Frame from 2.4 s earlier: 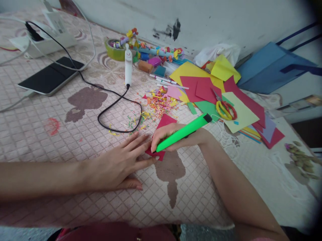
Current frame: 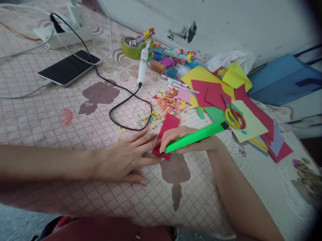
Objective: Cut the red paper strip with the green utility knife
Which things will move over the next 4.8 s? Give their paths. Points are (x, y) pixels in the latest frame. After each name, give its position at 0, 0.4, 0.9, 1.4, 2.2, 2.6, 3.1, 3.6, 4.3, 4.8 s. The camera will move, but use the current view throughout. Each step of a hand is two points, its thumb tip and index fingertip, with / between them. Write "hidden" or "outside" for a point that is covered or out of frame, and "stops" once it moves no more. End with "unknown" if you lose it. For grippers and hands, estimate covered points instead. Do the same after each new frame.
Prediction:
green utility knife: (195, 137) (196, 138) (204, 138) (206, 148) (204, 147) (206, 149) (207, 151) (210, 153) (200, 148) (200, 148)
red paper strip: (166, 131) (166, 131) (166, 134) (167, 137) (165, 138) (165, 140) (166, 140) (167, 142) (166, 139) (165, 139)
left hand: (147, 184)/(164, 161) (148, 184)/(164, 161) (147, 184)/(163, 161) (145, 183)/(163, 161) (147, 191)/(161, 170) (142, 188)/(157, 169) (143, 187)/(158, 166) (140, 186)/(159, 171) stops
right hand: (175, 155)/(163, 154) (175, 156)/(163, 155) (177, 152)/(167, 145) (178, 141)/(174, 135) (174, 143)/(169, 137) (174, 150)/(167, 142) (175, 144)/(170, 138) (177, 144)/(172, 136) (171, 155)/(163, 149) (171, 154)/(162, 149)

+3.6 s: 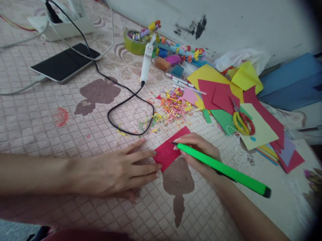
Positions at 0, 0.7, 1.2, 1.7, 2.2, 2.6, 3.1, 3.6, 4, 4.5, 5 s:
green utility knife: (220, 167) (209, 160) (209, 160) (209, 161) (207, 161) (207, 156) (206, 157) (207, 159) (209, 163) stops
left hand: (139, 198)/(160, 182) (139, 198)/(159, 182) (140, 197)/(162, 182) (139, 200)/(162, 180) (140, 205)/(162, 179) (140, 204)/(161, 178) (140, 206)/(162, 178) (140, 205)/(163, 179) (141, 206)/(164, 180) (140, 196)/(161, 172) (144, 198)/(161, 170)
right hand: (182, 152)/(176, 144) (175, 164)/(166, 158) (174, 164)/(165, 158) (174, 167)/(164, 159) (173, 165)/(165, 159) (178, 165)/(167, 157) (176, 166)/(165, 157) (175, 166)/(165, 158) stops

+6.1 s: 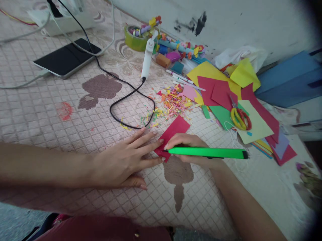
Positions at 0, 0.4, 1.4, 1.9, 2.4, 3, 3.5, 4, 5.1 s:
green utility knife: (206, 152) (205, 152) (204, 150) (203, 149) (204, 150) (203, 149) (203, 149) stops
right hand: (176, 158)/(166, 150) (177, 158)/(167, 150) (179, 159)/(168, 150) (178, 158)/(168, 150) (179, 158)/(168, 150) (183, 160)/(169, 150) (182, 159)/(169, 150) stops

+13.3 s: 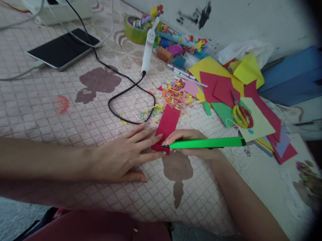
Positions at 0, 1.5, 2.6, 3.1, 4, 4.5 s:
green utility knife: (204, 143) (206, 151) stops

